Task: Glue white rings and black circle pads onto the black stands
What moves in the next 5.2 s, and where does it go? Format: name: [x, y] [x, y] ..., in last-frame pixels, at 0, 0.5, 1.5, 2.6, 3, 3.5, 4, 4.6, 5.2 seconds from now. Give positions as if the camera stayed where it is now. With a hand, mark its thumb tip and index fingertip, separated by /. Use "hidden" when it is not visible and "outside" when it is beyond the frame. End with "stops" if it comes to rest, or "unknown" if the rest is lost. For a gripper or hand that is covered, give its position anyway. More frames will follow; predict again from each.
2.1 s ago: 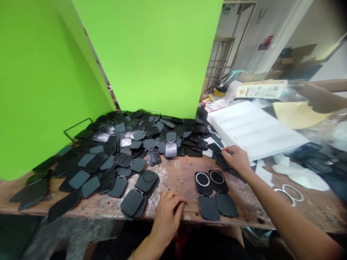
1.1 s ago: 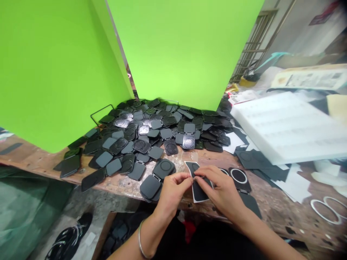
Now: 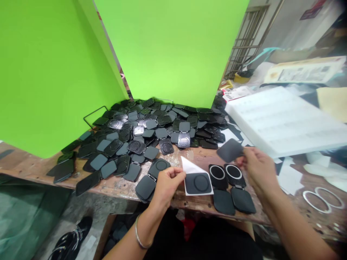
white backing sheet: [195, 178] [194, 156] [194, 160] stops
black circle pad: [230, 151] [213, 161] [231, 168] [207, 189] [207, 189] [207, 190] [208, 189] [205, 182] [205, 183]
black circle pad: [198, 183] [193, 163] stops
black folding stand with white ring: [221, 189] [221, 189] [209, 184] [196, 199] [196, 199] [197, 200] [198, 200] [196, 193] [196, 194]
left hand: [187, 173]/[186, 173] [195, 162]/[210, 170] [208, 203]/[212, 192] [200, 198]/[203, 190] [199, 198]/[202, 191] [202, 198]/[203, 191] [202, 193]/[203, 188] [197, 187]/[199, 181] [198, 187]/[199, 183]
right hand: [240, 149]/[240, 154] [224, 178]/[216, 171] [235, 165]/[238, 169] [209, 181]/[217, 188] [208, 182]/[218, 189] [209, 182]/[219, 190] [210, 181]/[215, 188] [217, 179]/[214, 168] [213, 176]/[216, 169]

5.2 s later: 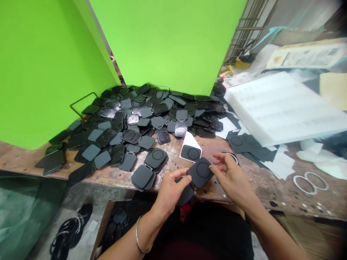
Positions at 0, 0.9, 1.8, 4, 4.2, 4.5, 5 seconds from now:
white backing sheet: [191, 148] [196, 146] [199, 149] hidden [202, 149] [200, 147] [203, 153]
black circle pad: [201, 171] [160, 155] [173, 162] hidden hidden hidden hidden
black circle pad: [191, 153] [195, 152] [198, 154] hidden [201, 153] [198, 151] [203, 158]
black folding stand with white ring: [192, 182] [154, 165] [170, 173] hidden hidden hidden hidden
left hand: [194, 175]/[195, 171] [150, 156]/[150, 153] [157, 164]/[146, 154] [116, 231]/[117, 232] [127, 219]/[123, 223] [180, 167]/[176, 167] [205, 155]/[201, 152]
right hand: [209, 164]/[212, 157] [196, 157]/[202, 147] [174, 181]/[176, 165] unknown

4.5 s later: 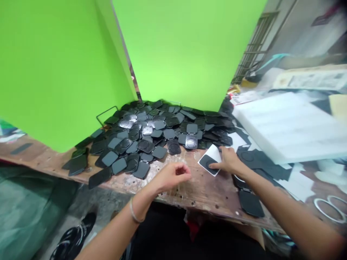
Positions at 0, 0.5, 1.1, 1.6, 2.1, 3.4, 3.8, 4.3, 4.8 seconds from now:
white backing sheet: [210, 160] [215, 165] [224, 185] [219, 166] [296, 255] hidden hidden hidden hidden
black circle pad: [209, 164] [215, 170] [224, 184] [230, 188] outside [226, 190] [229, 174] [213, 186] [213, 187]
black folding stand with white ring: [247, 193] [247, 193] [247, 193] [247, 193] [247, 193] [208, 190] [196, 187] [202, 195] [203, 196]
left hand: [193, 177]/[190, 177] [218, 167]/[213, 164] [226, 168]/[225, 172] [211, 161]/[208, 166] outside/[310, 238] [208, 190]/[204, 184] [198, 185]/[198, 181] [202, 193]/[207, 186] [204, 194]/[208, 187]
right hand: [210, 164]/[218, 151] [226, 162]/[230, 150] [228, 172]/[223, 170] [254, 201]/[250, 205] outside [214, 182]/[212, 183] [227, 170]/[224, 171] [211, 183]/[208, 184] [211, 184]/[209, 186]

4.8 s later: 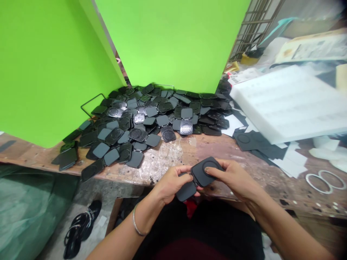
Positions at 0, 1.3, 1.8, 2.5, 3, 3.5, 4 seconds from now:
black folding stand with white ring: [195, 181] [196, 183] [196, 181] [197, 178] [200, 179] [203, 179] [205, 178]
left hand: [197, 179]/[202, 172] [200, 176]/[203, 173] [199, 175]/[202, 168] [198, 171]/[201, 163] [200, 172]/[202, 165] [202, 172]/[204, 164] [203, 172]/[204, 166]
right hand: [204, 169]/[202, 171] [205, 170]/[203, 171] [208, 174]/[206, 170] [221, 165]/[221, 162] [221, 162]/[221, 164] [223, 162]/[220, 164] [218, 177]/[217, 162]

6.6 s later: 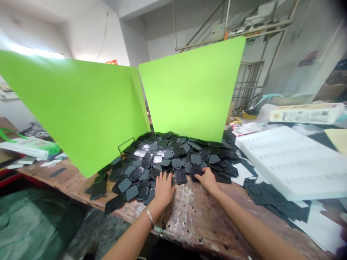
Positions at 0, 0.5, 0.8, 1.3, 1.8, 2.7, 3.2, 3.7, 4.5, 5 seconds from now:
black folding stand: [165, 179] [182, 187] [185, 207] [185, 207] [182, 206] stops
black folding stand: [196, 172] [197, 173] [196, 173] [207, 207] [203, 215] [201, 213] [197, 210] stops
black folding stand: hidden hidden hidden hidden [211, 182] [221, 221] [221, 219] [217, 217] [213, 215] [213, 215]
black folding stand: hidden hidden hidden hidden hidden [212, 164] [213, 170] [241, 221] [234, 220] [234, 219]
black folding stand: hidden hidden hidden hidden hidden hidden hidden hidden [226, 175] [261, 210]
left hand: [172, 186]/[172, 173] [176, 204]/[191, 200] [191, 232]/[194, 209] [189, 216]/[189, 199] [203, 225]/[205, 205] [199, 211]/[203, 202] [230, 239]/[225, 216] [225, 232]/[222, 211] [248, 240]/[235, 214] [247, 238]/[236, 214]
right hand: [197, 175]/[202, 170] [200, 176]/[202, 174] [194, 177]/[200, 172] [208, 190]/[205, 187] [212, 187]/[209, 181] [222, 204]/[208, 201] [219, 171]/[212, 165] [231, 216]/[236, 202] [223, 166]/[226, 168] [276, 208]/[275, 211]

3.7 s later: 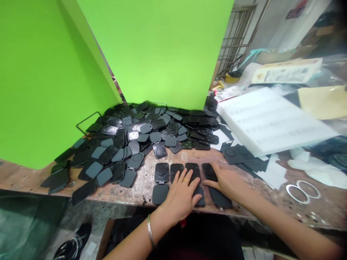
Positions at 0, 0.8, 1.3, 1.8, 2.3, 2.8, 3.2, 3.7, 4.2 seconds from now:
black folding stand: hidden [204, 143] [230, 168] [228, 183] [230, 189] [230, 189] [229, 186] stops
left hand: [201, 196]/[200, 178] [220, 199]/[211, 179] [220, 198]/[211, 179] [216, 199]/[212, 169] [222, 203]/[211, 168] [219, 202]/[208, 167] [208, 192]/[209, 169] unknown
right hand: [207, 180]/[212, 168] [202, 136]/[204, 137] [245, 168]/[243, 170] [235, 191]/[228, 166] [235, 203]/[220, 169] [237, 205]/[220, 171] [238, 190]/[225, 167] [327, 168]/[314, 163] [306, 160]/[301, 153]

